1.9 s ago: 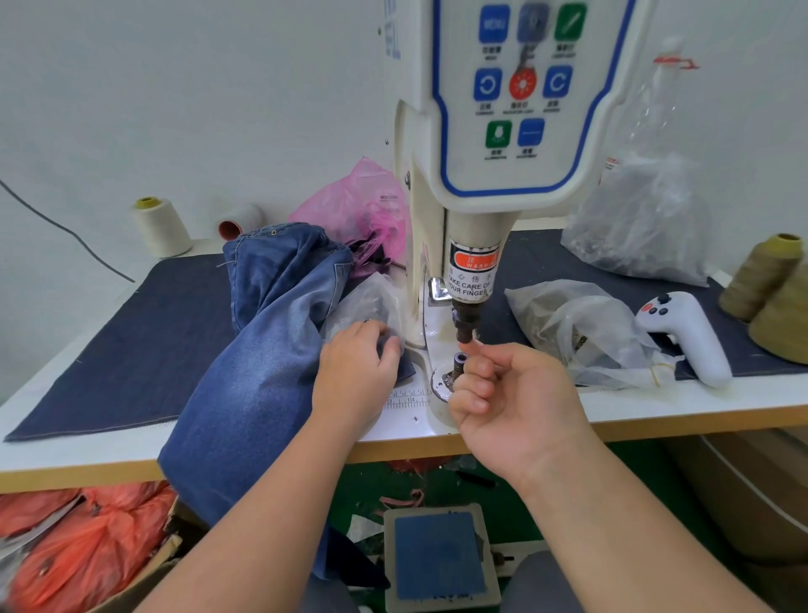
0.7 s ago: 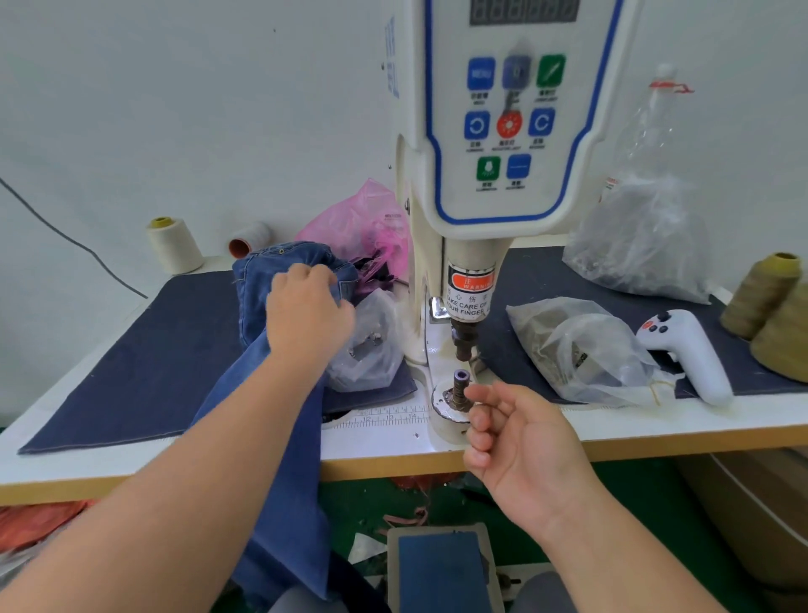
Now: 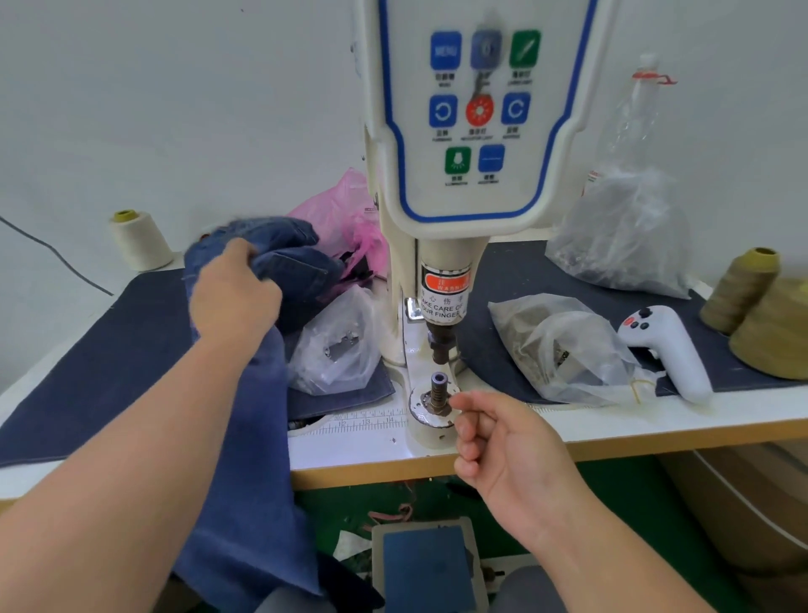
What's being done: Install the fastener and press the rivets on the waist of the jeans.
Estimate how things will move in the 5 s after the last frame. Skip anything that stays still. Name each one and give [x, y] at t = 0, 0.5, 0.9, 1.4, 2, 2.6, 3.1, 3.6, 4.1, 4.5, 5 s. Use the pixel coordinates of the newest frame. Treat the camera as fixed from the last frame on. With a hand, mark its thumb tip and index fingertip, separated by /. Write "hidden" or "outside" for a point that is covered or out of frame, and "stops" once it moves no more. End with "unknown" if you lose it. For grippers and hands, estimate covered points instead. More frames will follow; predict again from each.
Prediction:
blue denim jeans: [255, 360] [235, 341] [278, 400] [325, 463] [444, 533] [476, 548] [446, 508] [446, 546] [436, 490] [433, 481] [434, 468]
left hand: [255, 280]/[252, 252] [209, 414]/[220, 364] [262, 554]/[276, 492] outside/[315, 580] outside/[388, 586] [459, 505]/[451, 484] [430, 416]/[414, 431] [445, 485]/[454, 422] [406, 376]/[411, 391] [411, 364]/[429, 368] [409, 338]/[416, 348]
right hand: [458, 401]/[444, 406] [415, 390]/[389, 408] [391, 400]/[407, 340] [405, 422]/[393, 368] [459, 459]/[450, 414] [474, 423]/[468, 381] [458, 395]/[456, 365] [451, 479]/[404, 436] [452, 388]/[451, 390] [449, 377]/[458, 366] [443, 362]/[459, 342]

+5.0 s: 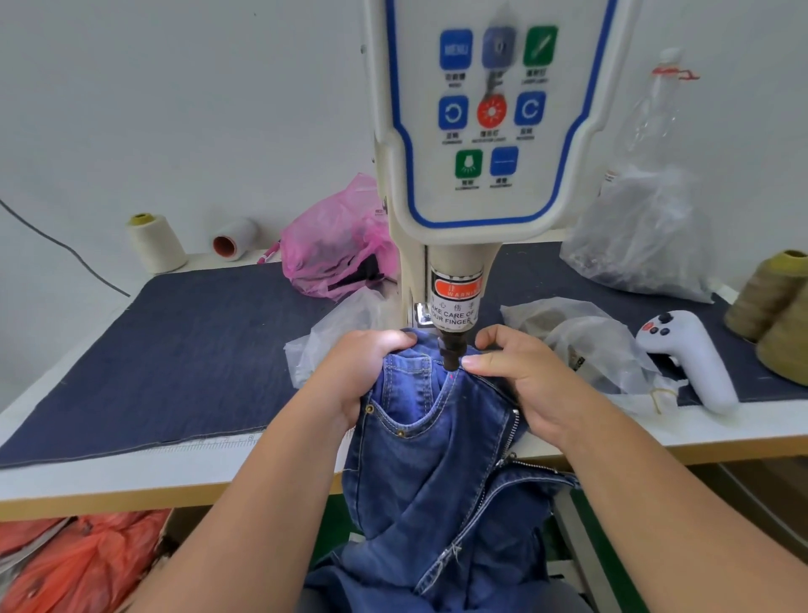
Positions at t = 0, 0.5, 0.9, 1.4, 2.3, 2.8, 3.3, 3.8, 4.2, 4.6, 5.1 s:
blue denim jeans: [444, 478] [442, 488] stops
left hand: [419, 344]/[427, 354] [424, 360]/[420, 365] [422, 390]/[389, 431] [414, 396]/[399, 418] [422, 402]/[412, 394] [428, 394]/[422, 390] [428, 395]/[425, 395] [422, 398]/[425, 405] [419, 402]/[422, 412] stops
right hand: [454, 369]/[471, 349] [456, 373]/[477, 364] [459, 381]/[487, 367] [461, 374]/[485, 367] [460, 382]/[487, 368] [466, 380]/[488, 367] [464, 380]/[490, 365] [473, 374]/[490, 365] stops

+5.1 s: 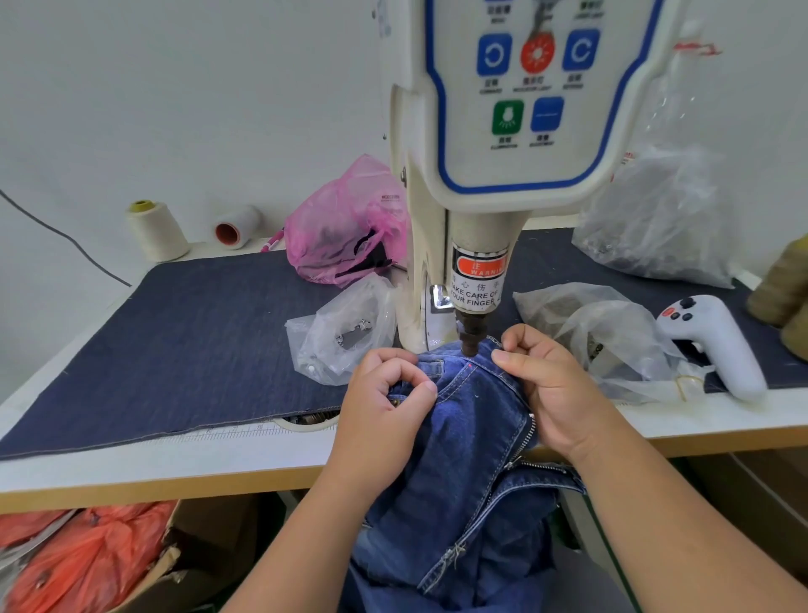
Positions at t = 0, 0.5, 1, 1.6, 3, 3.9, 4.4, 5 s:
blue denim jeans: [458, 480] [459, 481] [457, 481] [457, 480] [538, 610] [791, 549] [641, 519] outside
left hand: [429, 388]/[432, 400] [429, 386]/[431, 398] [427, 386]/[431, 397] [416, 391]/[420, 401] [483, 403]/[495, 391] outside/[657, 490] [496, 413]/[523, 401] outside/[731, 575]
right hand: [489, 361]/[507, 352] [489, 356]/[505, 349] [488, 356]/[505, 350] [488, 355]/[507, 348] [639, 476]/[659, 491] outside/[746, 405] [788, 410]/[699, 365] outside/[590, 517]

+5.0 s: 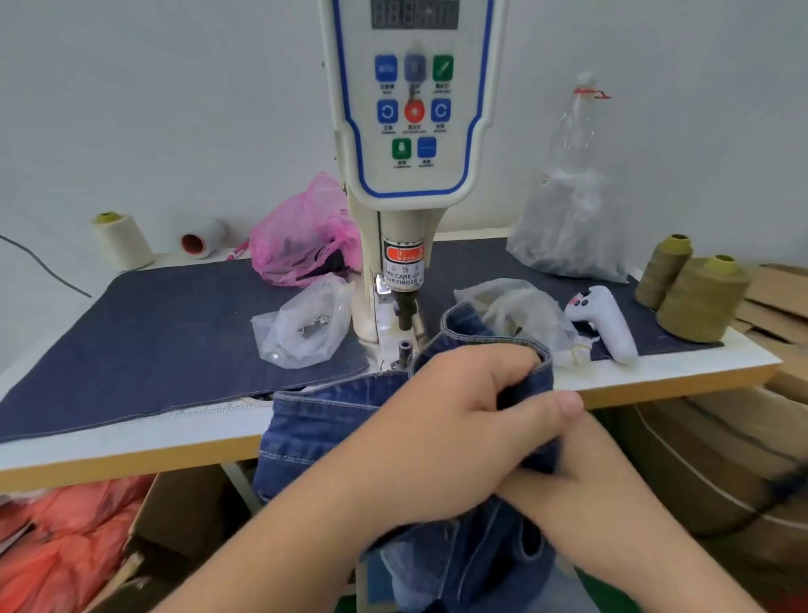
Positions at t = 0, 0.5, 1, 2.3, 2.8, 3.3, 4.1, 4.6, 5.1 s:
blue denim jeans: [461, 525] [531, 436] [506, 435] [494, 440] [518, 428] [499, 433] [530, 484] [596, 445] [527, 437]
left hand: [582, 408]/[543, 428] [450, 347]/[410, 300] [438, 373]/[434, 327] [461, 285]/[430, 261] [493, 440]/[492, 396] [449, 432]/[398, 454] [518, 402]/[525, 382] [546, 495]/[497, 348] [481, 358]/[467, 325]
right hand: [473, 478]/[457, 398] [581, 368]/[570, 327] [552, 345]/[538, 330] [521, 388]/[458, 357] [525, 355]/[439, 309] [589, 332]/[526, 338] [560, 392]/[517, 391] [752, 332]/[665, 310] [605, 265]/[533, 271]

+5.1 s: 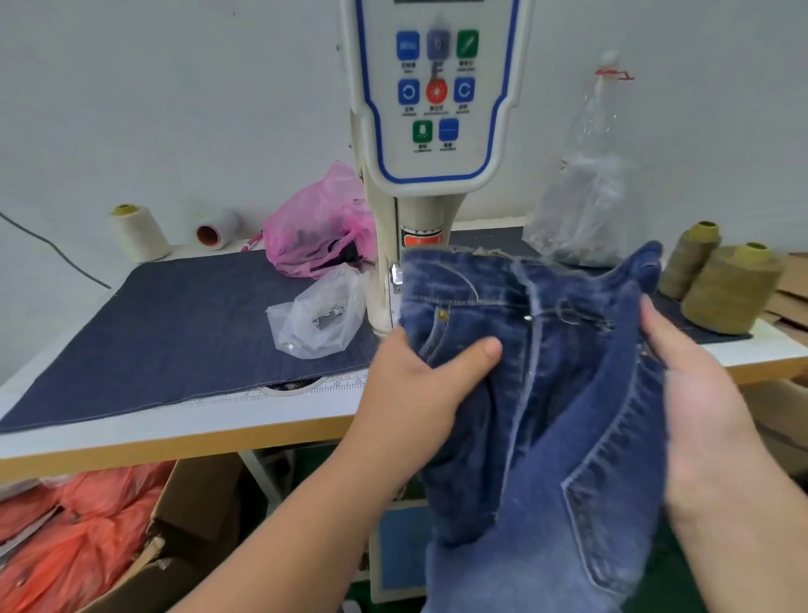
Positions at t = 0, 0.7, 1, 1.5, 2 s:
blue denim jeans: [549, 430] [592, 372] [666, 338] [564, 379] [595, 378]
left hand: [502, 350]/[487, 315] [543, 338]/[569, 302] [606, 416]/[573, 353] [569, 394]/[552, 398] [556, 370]/[505, 365]
right hand: [633, 253]/[556, 260] [558, 417]/[560, 320] [692, 396]/[533, 384] [569, 394]/[520, 382] [649, 414]/[544, 375]

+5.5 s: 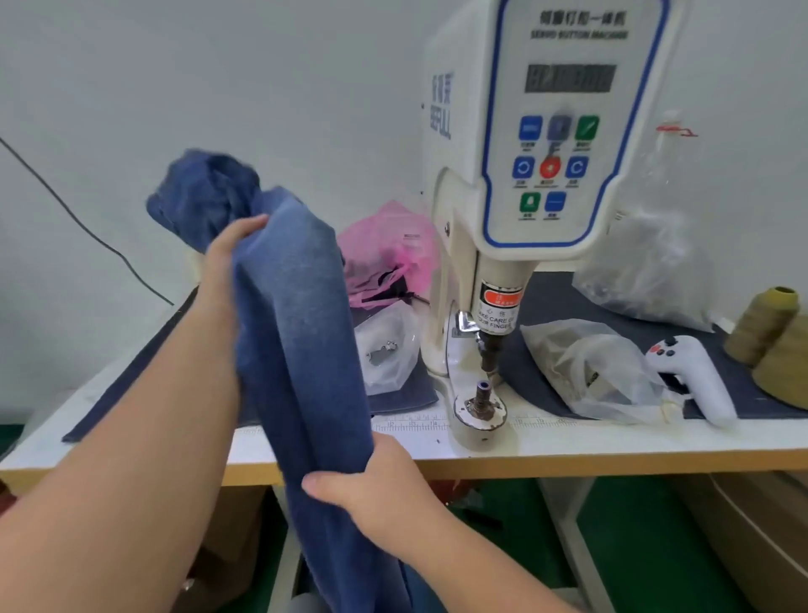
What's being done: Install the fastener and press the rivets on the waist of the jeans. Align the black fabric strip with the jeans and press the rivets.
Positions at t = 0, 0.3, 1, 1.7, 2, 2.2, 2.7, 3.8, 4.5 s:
blue denim jeans: [297, 341] [275, 336] [291, 327] [296, 313] [271, 344] [300, 362] [294, 375] [291, 309] [321, 365]
right hand: [297, 484]/[321, 450] [306, 439]/[311, 422] [266, 459]/[314, 352] [285, 329]/[322, 286] [333, 454]/[353, 373] [392, 386]/[401, 364] [342, 464]/[358, 446] [359, 426]/[372, 413] [362, 407]/[372, 405]

